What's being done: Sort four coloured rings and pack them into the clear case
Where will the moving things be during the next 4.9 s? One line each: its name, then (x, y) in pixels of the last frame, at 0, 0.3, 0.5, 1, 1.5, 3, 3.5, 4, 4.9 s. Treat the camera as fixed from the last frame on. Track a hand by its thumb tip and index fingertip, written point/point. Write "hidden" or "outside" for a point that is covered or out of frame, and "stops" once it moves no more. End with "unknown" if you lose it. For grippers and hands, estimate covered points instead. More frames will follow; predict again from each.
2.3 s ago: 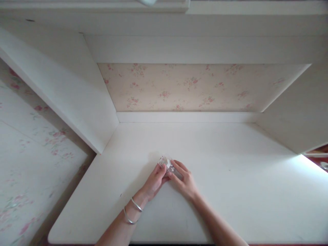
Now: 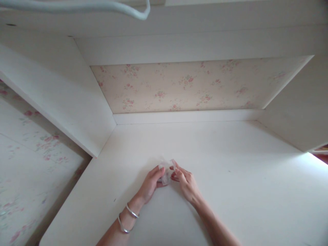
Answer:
clear plastic case: (164, 175) (165, 174) (152, 161) (138, 139) (139, 142) (167, 178) (167, 180) (167, 181) (167, 174)
clear plastic lid: (173, 167) (176, 167) (178, 165) (176, 161) hidden hidden hidden hidden (167, 173)
bunch of small coloured rings: hidden hidden (150, 162) (142, 141) (139, 142) stops
left hand: (166, 169)/(171, 166) (162, 166)/(167, 164) (149, 153)/(154, 154) (142, 140)/(134, 136) (140, 137)/(137, 131) (166, 166)/(168, 163) (166, 168)/(168, 165) (166, 167)/(169, 165) (164, 163)/(169, 162)
right hand: (176, 169)/(170, 162) (181, 164)/(175, 157) (182, 163)/(177, 157) (182, 162)/(177, 157) (178, 166)/(177, 156) unknown

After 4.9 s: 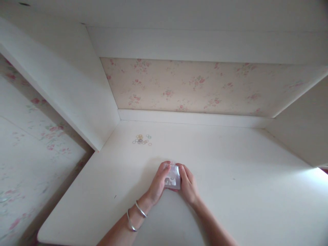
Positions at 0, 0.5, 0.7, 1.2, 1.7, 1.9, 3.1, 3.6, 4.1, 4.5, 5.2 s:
clear plastic case: (172, 176) (182, 171) (178, 164) (173, 172) (174, 171) (179, 166) hidden (241, 153) stops
clear plastic lid: (172, 175) (182, 170) (178, 162) (174, 170) (174, 169) (179, 165) hidden (241, 152) stops
left hand: (170, 165)/(173, 163) (175, 171)/(177, 176) (172, 167)/(174, 172) (167, 164)/(171, 170) (169, 164)/(173, 170) (173, 168)/(175, 171) (173, 168)/(175, 172) (174, 171)/(176, 174) (176, 173)/(178, 178) stops
right hand: (181, 167)/(174, 166) (189, 164)/(183, 162) (181, 168)/(184, 157) (178, 172)/(177, 160) (180, 168)/(178, 160) (186, 165)/(184, 158) unknown

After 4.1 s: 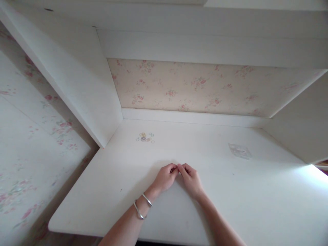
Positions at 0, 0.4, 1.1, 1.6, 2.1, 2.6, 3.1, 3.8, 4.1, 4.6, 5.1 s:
bunch of small coloured rings: (145, 137) (145, 137) (145, 137) (145, 137) (152, 136) (156, 138) (188, 157) (191, 156) (185, 155) (183, 155) (180, 152)
left hand: (180, 167)/(182, 172) (180, 168)/(181, 172) (180, 168)/(181, 172) (181, 168)/(183, 172) (155, 138)/(153, 133) (159, 141)/(158, 136) (179, 145)/(181, 144) (192, 156)/(193, 155) (187, 150)/(189, 149) (177, 149)/(179, 149) (177, 162)/(180, 159)
right hand: (179, 165)/(179, 173) (180, 165)/(179, 173) (180, 166)/(179, 173) (186, 163)/(186, 172) (191, 162)/(190, 170) (192, 160)/(189, 169) (209, 157)/(203, 163) (201, 159)/(197, 157) (199, 161)/(195, 156) (196, 163)/(192, 159) (186, 156)/(182, 154)

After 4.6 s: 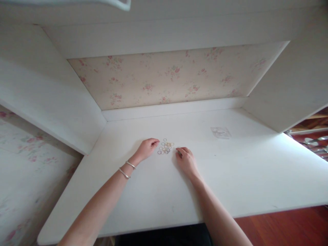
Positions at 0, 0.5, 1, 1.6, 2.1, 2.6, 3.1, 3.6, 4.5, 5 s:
left hand: (159, 143)/(161, 143) (159, 155)/(163, 152) (156, 155)/(160, 154) (155, 154)/(160, 154) (155, 155)/(160, 152) (153, 151)/(155, 152) (135, 155)/(138, 155) (146, 158)/(148, 159) (148, 159)/(151, 160) (163, 157)/(166, 155)
right hand: (178, 153)/(175, 149) (169, 147)/(166, 147) (182, 145)/(178, 142) (170, 158)/(165, 156) (172, 155)/(169, 156) (179, 153)/(177, 150) (177, 154)/(176, 155) (177, 155)/(176, 157) (168, 160)/(167, 161) (180, 157)/(178, 158)

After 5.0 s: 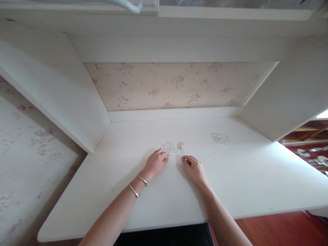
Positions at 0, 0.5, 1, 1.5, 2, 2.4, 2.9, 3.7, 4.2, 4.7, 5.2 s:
small green ring: (182, 152) (182, 152) (182, 152) (182, 152) (180, 155) (181, 158) (160, 166) stops
small pinkish ring: hidden hidden hidden hidden hidden hidden hidden hidden (178, 147) (175, 151) (164, 163)
left hand: (167, 157)/(170, 156) (175, 152)/(176, 154) (162, 162)/(163, 163) (160, 167)/(161, 169) (159, 165)/(159, 166) (154, 159)/(155, 161) stops
right hand: (184, 158)/(181, 159) (185, 158)/(181, 159) (186, 158)/(183, 158) (184, 157)/(182, 157) (183, 158)/(181, 155) (182, 158)/(180, 159) (162, 167)/(160, 169) (173, 158)/(172, 160) (180, 149)/(178, 148) (177, 153)/(175, 152) (168, 166)/(164, 164)

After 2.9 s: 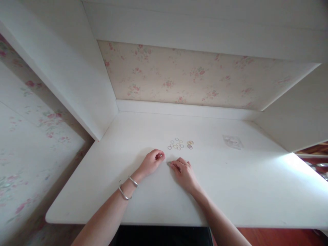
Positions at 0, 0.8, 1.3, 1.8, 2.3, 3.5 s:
small pinkish ring: hidden hidden (189, 146) (187, 150) (175, 162) (176, 163)
right hand: (172, 165)/(169, 166) (185, 158)/(182, 159) (191, 149)/(188, 146) (189, 153)/(186, 151) (179, 165)/(174, 162) (181, 167)/(176, 166)

